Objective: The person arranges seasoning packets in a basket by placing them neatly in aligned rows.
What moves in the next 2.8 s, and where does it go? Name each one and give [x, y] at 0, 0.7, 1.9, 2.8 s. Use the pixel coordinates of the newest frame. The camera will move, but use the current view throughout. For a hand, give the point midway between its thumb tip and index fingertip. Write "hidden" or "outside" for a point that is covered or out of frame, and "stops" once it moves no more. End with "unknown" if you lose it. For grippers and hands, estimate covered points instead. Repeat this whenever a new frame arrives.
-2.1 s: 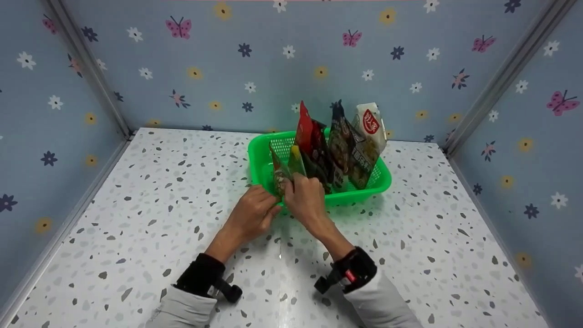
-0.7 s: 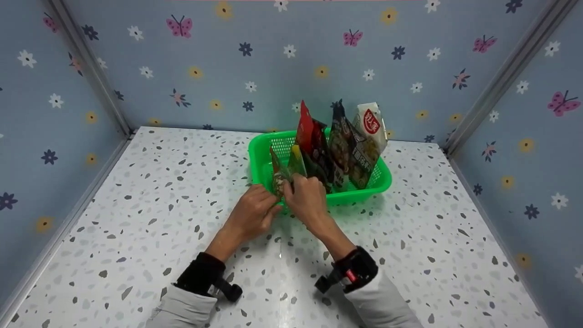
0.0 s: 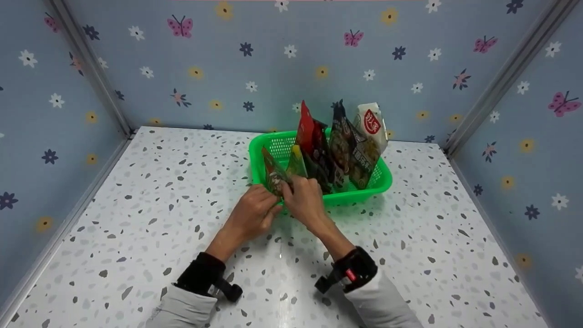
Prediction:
orange and green seasoning packet: [275, 172] [278, 171] [282, 172] [290, 172]
right hand: [277, 183] [285, 182] [289, 182] [290, 181]

